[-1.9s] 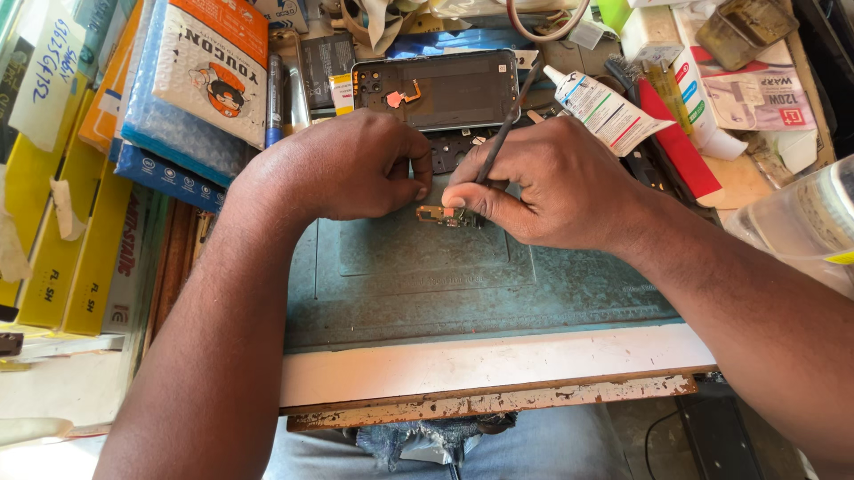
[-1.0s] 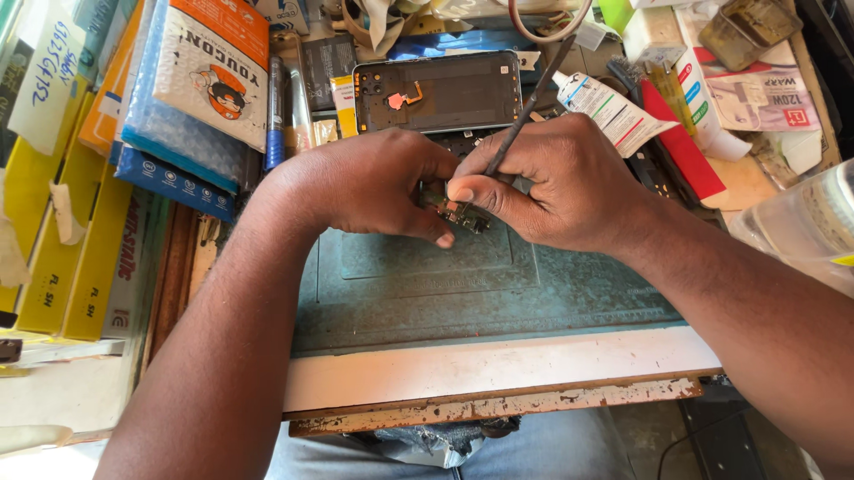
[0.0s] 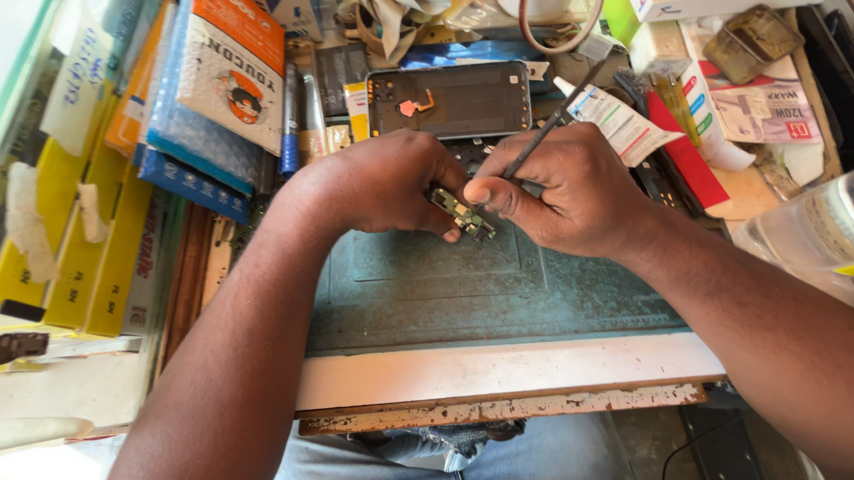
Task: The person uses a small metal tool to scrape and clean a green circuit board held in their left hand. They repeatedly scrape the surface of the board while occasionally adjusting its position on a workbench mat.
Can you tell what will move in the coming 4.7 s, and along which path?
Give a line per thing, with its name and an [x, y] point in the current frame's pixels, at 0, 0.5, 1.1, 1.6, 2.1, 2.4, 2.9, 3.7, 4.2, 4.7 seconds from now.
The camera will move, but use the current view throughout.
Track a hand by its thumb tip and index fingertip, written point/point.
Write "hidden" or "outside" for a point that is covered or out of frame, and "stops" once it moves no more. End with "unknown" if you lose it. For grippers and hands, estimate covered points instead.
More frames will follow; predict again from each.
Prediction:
small green circuit board: [462, 215] [461, 216] [461, 213] [462, 211] [454, 200] [462, 216] [490, 242] [479, 225] [468, 221] [472, 218]
thin metal scraping tool: [544, 131] [542, 144] [544, 131] [533, 132] [520, 164] [514, 185] [540, 183] [535, 162] [524, 163] [524, 156]
left hand: [448, 242]/[459, 209] [452, 241]/[463, 208] [457, 240]/[457, 211] [457, 239]/[451, 209] [458, 230]/[469, 195] [469, 251]/[475, 211] [486, 284]/[489, 239] [482, 280]/[473, 226] [475, 269]/[469, 219] [472, 262]/[467, 215]
right hand: [473, 195]/[480, 191] [466, 205]/[476, 200] [470, 200]/[476, 197] [466, 202]/[473, 203] [464, 215]/[473, 208] [476, 223]/[481, 212] [497, 233]/[502, 216] [486, 225]/[488, 208] [477, 224]/[481, 205] [479, 214]/[483, 199]

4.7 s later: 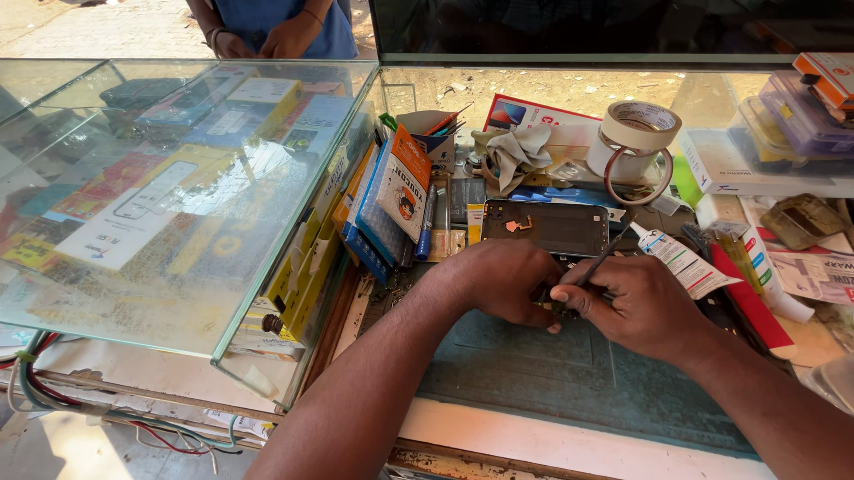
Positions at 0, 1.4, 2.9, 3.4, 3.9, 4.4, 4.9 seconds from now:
thin metal scraping tool: [596, 263] [609, 262] [654, 285] [650, 286] [683, 228] [649, 284] [642, 289]
left hand: [550, 335]/[547, 301] [543, 315]/[550, 293] stops
right hand: [560, 298]/[563, 289] [562, 292]/[562, 286] [568, 291]/[564, 281] [567, 291]/[563, 284] [700, 199]/[621, 214] [582, 264]/[564, 257] [579, 267]/[562, 257]

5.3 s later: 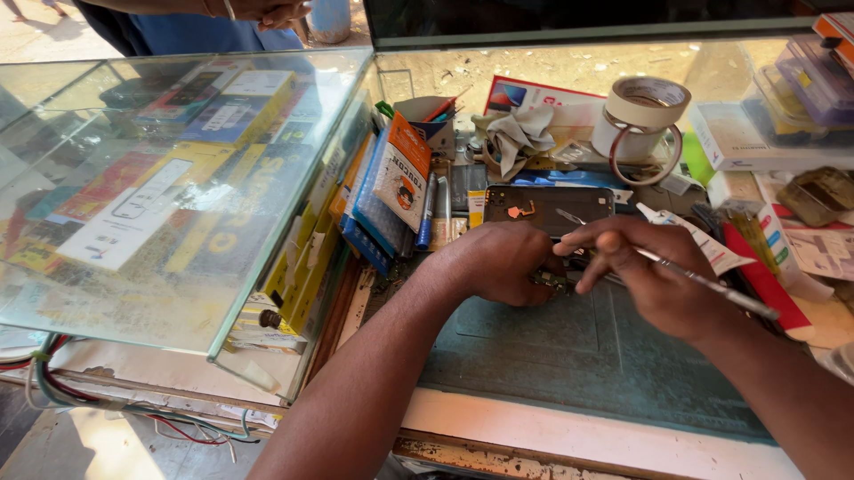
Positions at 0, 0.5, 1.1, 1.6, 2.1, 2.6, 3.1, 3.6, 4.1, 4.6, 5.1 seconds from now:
thin metal scraping tool: [664, 264] [672, 246] [637, 264] [636, 266] [653, 256] [675, 228] [670, 225] [665, 222] [672, 219] [650, 258] [612, 233]
left hand: [545, 299]/[557, 280] [542, 297]/[557, 280] [544, 297]/[554, 282] [542, 295]/[559, 277] [548, 300]/[561, 279] [539, 304]/[559, 286] [535, 292]/[557, 274] [527, 301]/[548, 279] [524, 301]/[540, 278] [522, 303]/[534, 270] [526, 303]/[534, 281]
right hand: [602, 240]/[567, 241] [614, 224]/[591, 212] [579, 260]/[560, 242] [578, 263]/[560, 240] [601, 228]/[582, 209] [628, 224]/[599, 214] [747, 302]/[579, 259] [610, 229]/[586, 207] [587, 250]/[577, 258] [570, 264]/[564, 253] [563, 270]/[563, 265]

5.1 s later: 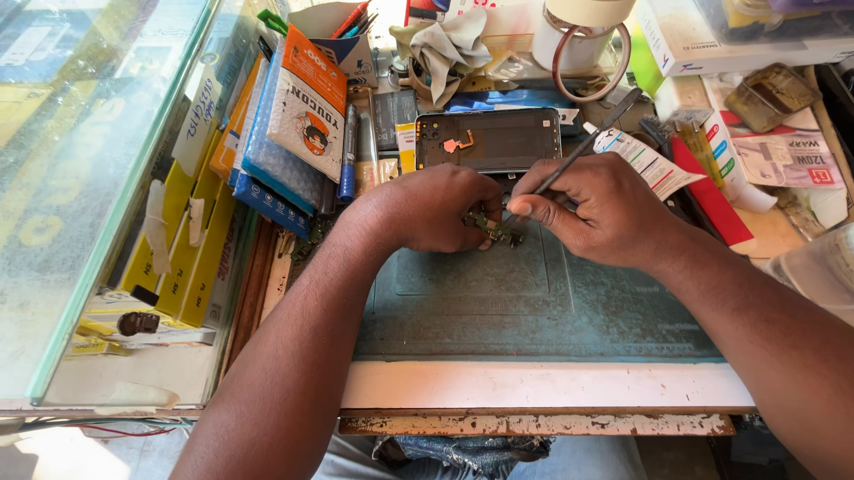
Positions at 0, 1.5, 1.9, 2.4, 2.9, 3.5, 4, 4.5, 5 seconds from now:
thin metal scraping tool: [570, 159] [572, 204] [559, 194] [564, 179] [569, 183] [576, 182] [559, 186] [567, 166] [558, 167]
right hand: [517, 208]/[517, 201] [524, 244]/[513, 231] [524, 230]/[515, 226] [517, 229]/[510, 220] [517, 227]/[516, 218] [513, 224]/[512, 213] [513, 220]/[510, 214] [515, 210]/[514, 212] [514, 212]/[517, 212]

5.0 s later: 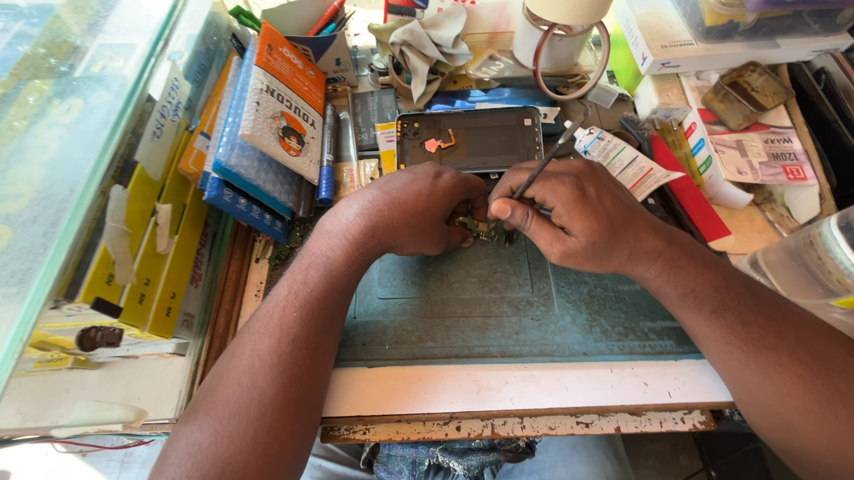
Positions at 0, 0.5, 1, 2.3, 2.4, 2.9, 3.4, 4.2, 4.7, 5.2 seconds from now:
thin metal scraping tool: [540, 167] [538, 175] [537, 177] [547, 188] [548, 184] [579, 147] [590, 146] [548, 158] [547, 145] [545, 146]
left hand: [459, 240]/[474, 218] [461, 241]/[474, 216] [476, 252]/[492, 215] [469, 237]/[491, 209] [471, 238]/[496, 208] [473, 249]/[472, 222] [471, 250]/[474, 223] [468, 261]/[462, 226] stops
right hand: [497, 213]/[500, 213] [494, 218]/[498, 216] [492, 223]/[491, 215] [492, 228]/[492, 219] [491, 229]/[491, 219] [521, 172]/[519, 166] [536, 146]/[534, 142] [503, 205]/[506, 198] [496, 208]/[502, 200] [498, 212]/[502, 205]

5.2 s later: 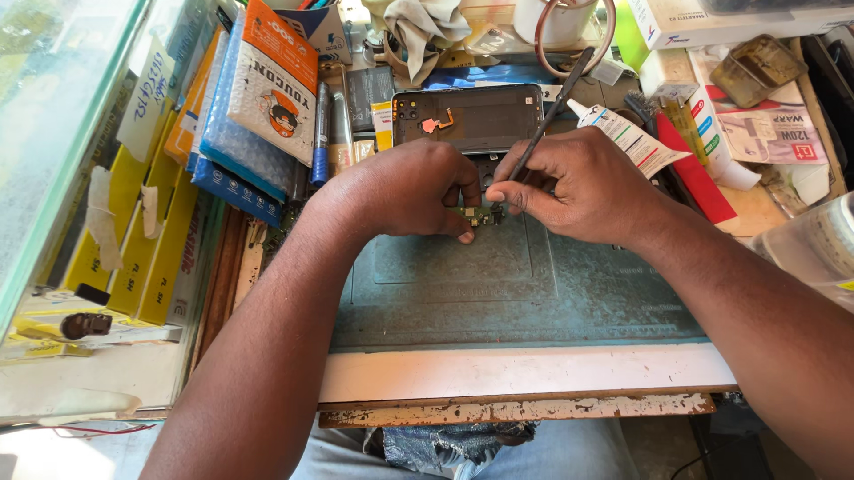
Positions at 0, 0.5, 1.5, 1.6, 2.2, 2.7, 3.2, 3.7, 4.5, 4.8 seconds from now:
thin metal scraping tool: [546, 125] [541, 118] [544, 124] [549, 120] [554, 112] [533, 127] [533, 133] [532, 153] [532, 128] [542, 133]
left hand: [461, 243]/[466, 208] [462, 242]/[466, 208] [460, 243]/[465, 206] [464, 243]/[469, 208] [461, 213]/[469, 211] stops
right hand: [497, 195]/[501, 187] [496, 187]/[500, 181] [494, 192]/[502, 186] [495, 182]/[501, 180] [501, 182]/[504, 183] [494, 196]/[501, 192] [493, 201]/[497, 195] [494, 215]/[501, 203] [497, 200]/[510, 197] [494, 200]/[502, 196]

